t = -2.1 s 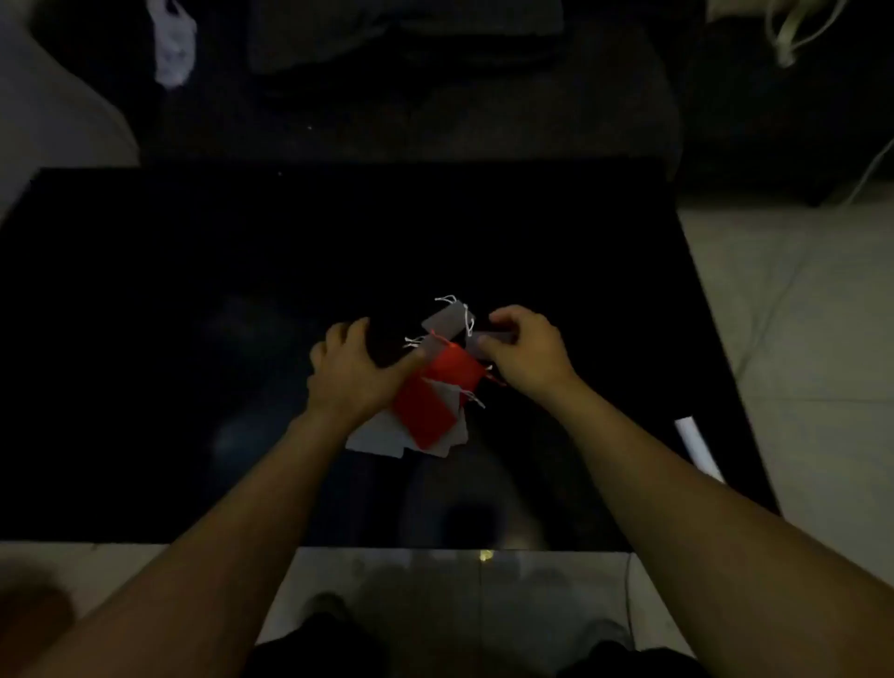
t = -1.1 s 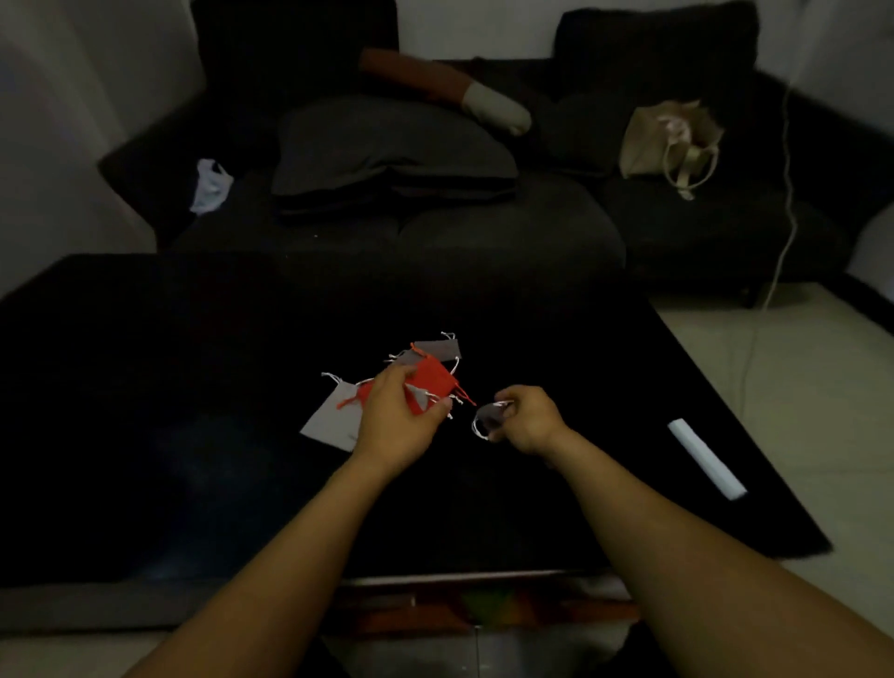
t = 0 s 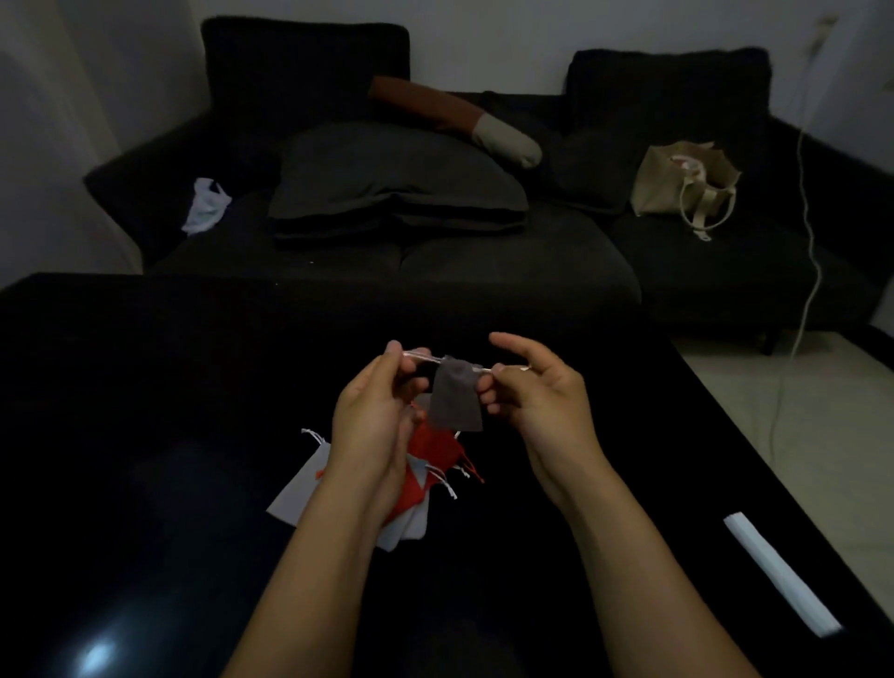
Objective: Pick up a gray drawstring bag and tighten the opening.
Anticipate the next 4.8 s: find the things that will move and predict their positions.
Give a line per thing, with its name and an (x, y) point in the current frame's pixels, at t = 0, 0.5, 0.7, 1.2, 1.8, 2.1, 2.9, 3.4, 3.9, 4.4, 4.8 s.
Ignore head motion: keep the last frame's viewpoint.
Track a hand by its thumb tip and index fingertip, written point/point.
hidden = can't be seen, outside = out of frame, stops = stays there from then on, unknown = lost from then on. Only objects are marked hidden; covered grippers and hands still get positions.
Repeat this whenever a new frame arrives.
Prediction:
small dark gray drawstring bag: (455, 397) (431, 391) (442, 373) (454, 451) (466, 482) (470, 468) (457, 470) (467, 470) (462, 451) (455, 450) (452, 455)
left hand: (398, 344)/(426, 362) (365, 336)/(391, 337) (394, 347)/(397, 328) (448, 362)/(468, 368) (496, 394)/(501, 425) (468, 386)/(487, 416) (468, 410)/(480, 398) (467, 408)/(470, 393) (465, 402)/(472, 385) (466, 389)/(468, 378) (461, 389)/(469, 381)
right hand: (499, 370)/(489, 340) (499, 351)/(486, 340) (493, 355)/(478, 342) (479, 360)/(467, 363) (481, 375)/(471, 380) (493, 373)/(492, 371) (461, 435)/(460, 410) (466, 425)/(472, 418) (464, 401)/(452, 379) (466, 401)/(457, 409) (468, 400)/(459, 413)

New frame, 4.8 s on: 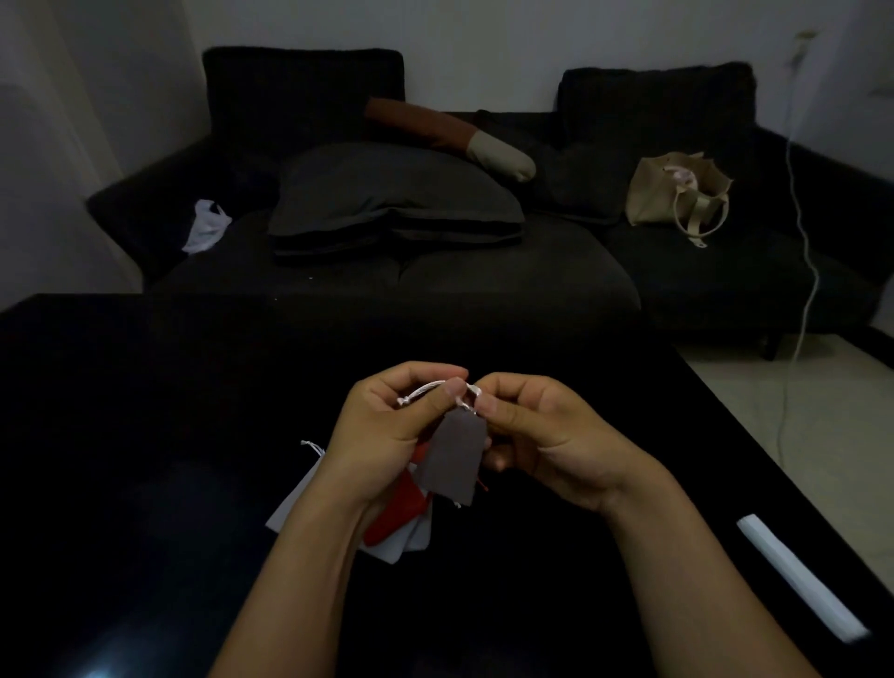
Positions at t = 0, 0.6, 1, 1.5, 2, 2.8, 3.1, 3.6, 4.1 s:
small dark gray drawstring bag: (454, 456) (454, 445) (443, 407) (459, 404) (455, 433) (452, 440) (447, 433) (443, 456) (452, 451)
left hand: (461, 388)/(469, 380) (446, 378)/(455, 378) (408, 359)/(426, 376) (421, 353)/(443, 368) (445, 406)/(438, 355) (462, 401)/(475, 414) (451, 389)/(473, 397) (465, 407)/(468, 406) (464, 403)/(479, 405)
right hand: (469, 399)/(460, 414) (478, 405)/(481, 397) (486, 379)/(478, 394) (478, 355)/(500, 378) (463, 419)/(476, 426) (472, 423)/(484, 435) (471, 419)/(477, 431) (471, 423)/(474, 416) (478, 408)/(473, 398)

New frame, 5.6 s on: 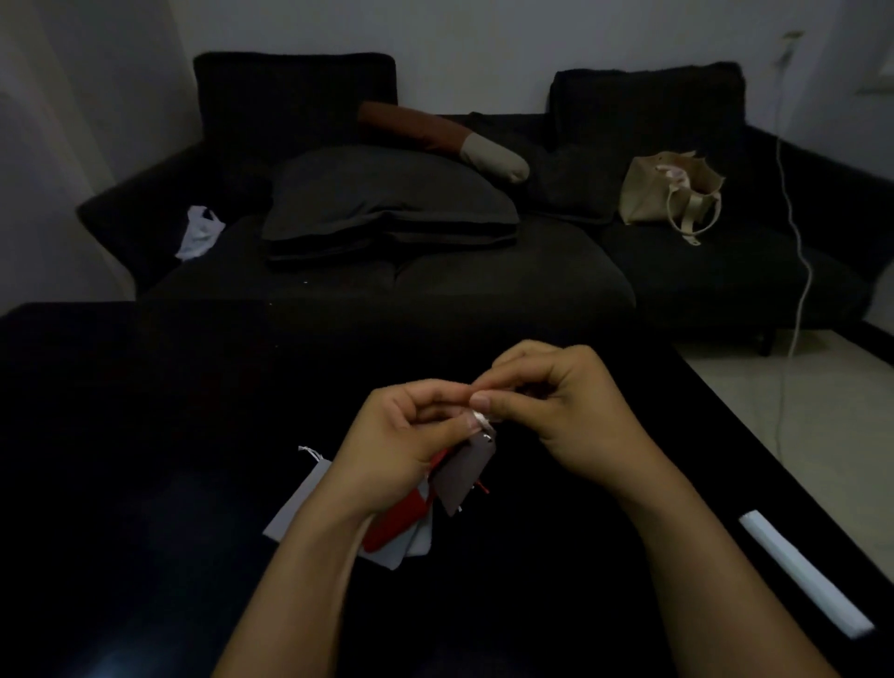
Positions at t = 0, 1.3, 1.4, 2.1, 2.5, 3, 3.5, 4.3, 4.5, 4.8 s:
small dark gray drawstring bag: (464, 470) (459, 437) (461, 438) (479, 426) (465, 432) (464, 434) (470, 435) (467, 422) (466, 428) (447, 414)
left hand: (480, 421)/(488, 395) (460, 381)/(469, 367) (460, 381)/(468, 367) (462, 375)/(473, 363) (460, 377)/(470, 365) (460, 380)/(469, 368) (469, 384)/(484, 364) (461, 374)/(473, 367) (462, 375)/(470, 366) (431, 366)/(440, 354)
right hand: (474, 405)/(469, 392) (468, 394)/(460, 388) (465, 398)/(459, 386) (483, 376)/(477, 342) (478, 389)/(465, 347) (462, 391)/(458, 351) (480, 388)/(469, 368) (484, 376)/(473, 369) (481, 377)/(473, 368) (469, 375)/(457, 371)

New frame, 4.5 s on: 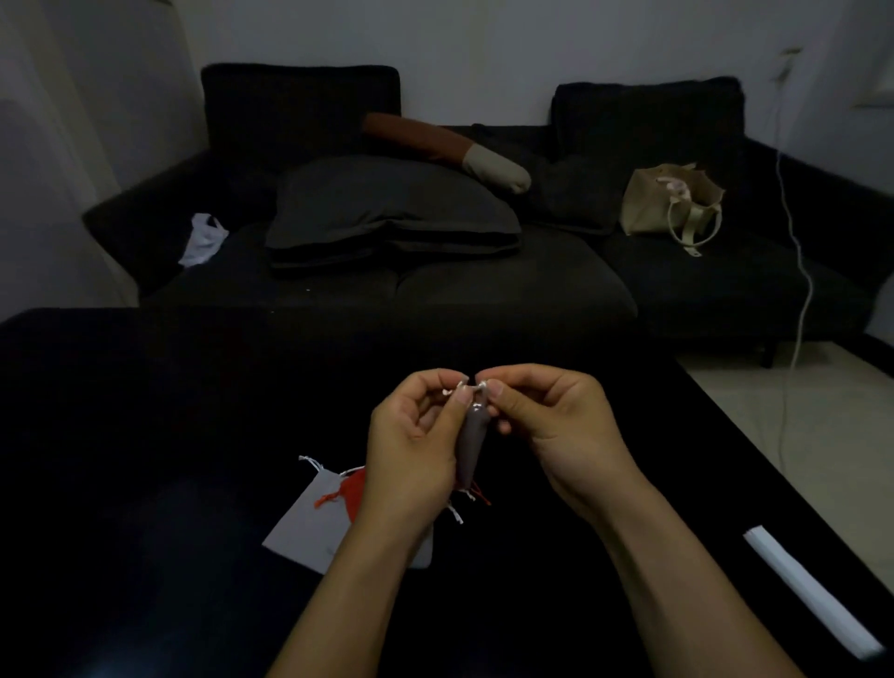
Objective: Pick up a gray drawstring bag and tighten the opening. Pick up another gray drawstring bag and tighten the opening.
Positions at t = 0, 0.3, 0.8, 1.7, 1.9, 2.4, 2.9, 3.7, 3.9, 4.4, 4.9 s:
small dark gray drawstring bag: (472, 445) (452, 429) (430, 414) (547, 500) stops
small gray drawstring bag: (448, 434) (448, 434) (448, 434) (448, 434) (448, 434) (437, 428) (510, 441) (470, 364) (481, 397) (481, 420) (476, 426)
pile of red and gray drawstring bags: (342, 506) (342, 506) (342, 506) (381, 498) (374, 496) (314, 503) (307, 521) stops
left hand: (466, 387)/(474, 378) (434, 378)/(443, 366) (393, 378)/(405, 369) (463, 546)/(449, 455) (426, 542)/(441, 464) (404, 519)/(386, 461) (449, 376)/(499, 414) (391, 367)/(407, 407) (397, 355)/(414, 387) (464, 376)/(473, 358) (435, 371)/(453, 363)
right hand: (485, 389)/(477, 380) (472, 387)/(460, 383) (477, 383)/(465, 381) (530, 479)/(547, 471) (462, 466)/(473, 417) (458, 443)/(457, 431) (517, 397)/(513, 385) (528, 378)/(529, 410) (534, 347)/(550, 380) (505, 353)/(500, 376) (497, 364)/(483, 359)

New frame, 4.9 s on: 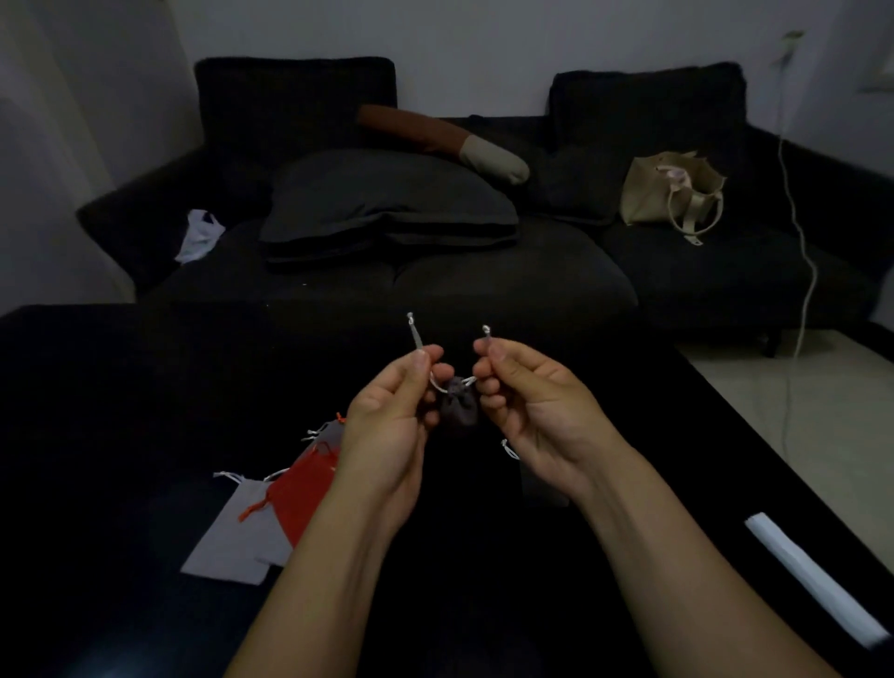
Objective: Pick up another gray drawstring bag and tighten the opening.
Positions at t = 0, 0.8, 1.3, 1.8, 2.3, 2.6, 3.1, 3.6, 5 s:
small gray drawstring bag: (458, 405) (476, 458) (496, 467) (467, 421) (493, 464) (474, 462) (454, 434) (453, 381) (464, 426)
left hand: (424, 356)/(442, 348) (469, 374)/(489, 382) (462, 396)/(489, 418) (451, 378)/(465, 378) (468, 398)/(473, 383) (465, 395)/(471, 378) (454, 384)/(458, 362) (394, 352)/(399, 343) (461, 399)/(469, 396)
right hand: (488, 348)/(474, 343) (476, 360)/(468, 355) (469, 380)/(472, 380) (476, 396)/(472, 387) (467, 416)/(471, 394) (461, 399)/(449, 386) (463, 386)/(456, 365) (502, 343)/(492, 357) (483, 391)/(481, 400)

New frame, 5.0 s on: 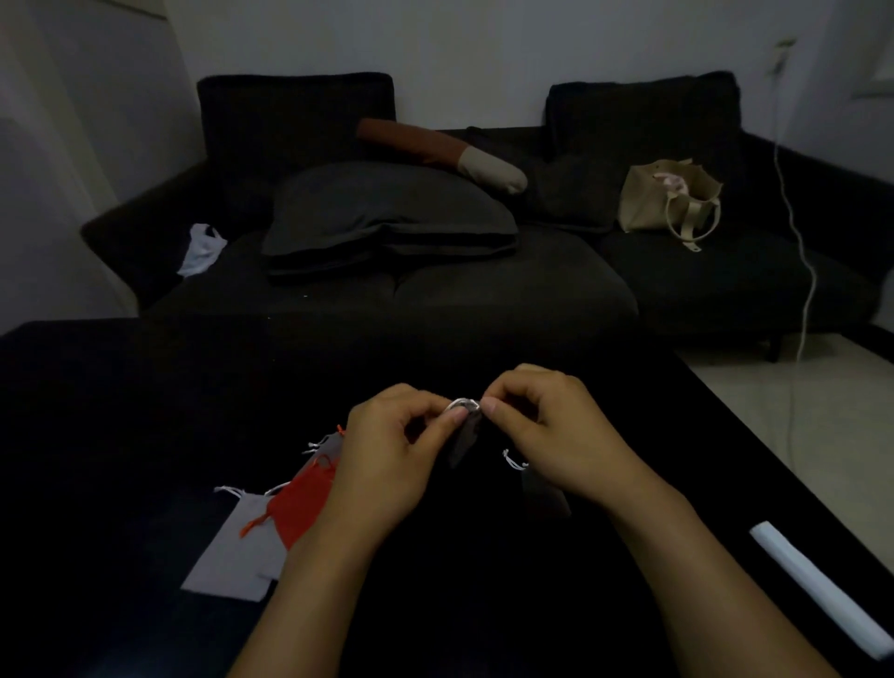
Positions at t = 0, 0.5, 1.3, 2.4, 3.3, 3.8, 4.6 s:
small gray drawstring bag: (464, 438) (470, 465) (439, 467) (448, 457) (450, 490) (484, 474) (464, 454)
left hand: (460, 411)/(468, 408) (457, 410)/(456, 441) (465, 413)/(475, 411) (455, 403)/(476, 400) (472, 432)/(455, 403) (481, 425)/(477, 378) (458, 393)/(469, 384)
right hand: (482, 402)/(481, 412) (471, 414)/(475, 424) (467, 422)/(452, 399) (480, 396)/(475, 394) (462, 431)/(456, 421) (487, 414)/(480, 400) (469, 401)/(470, 392)

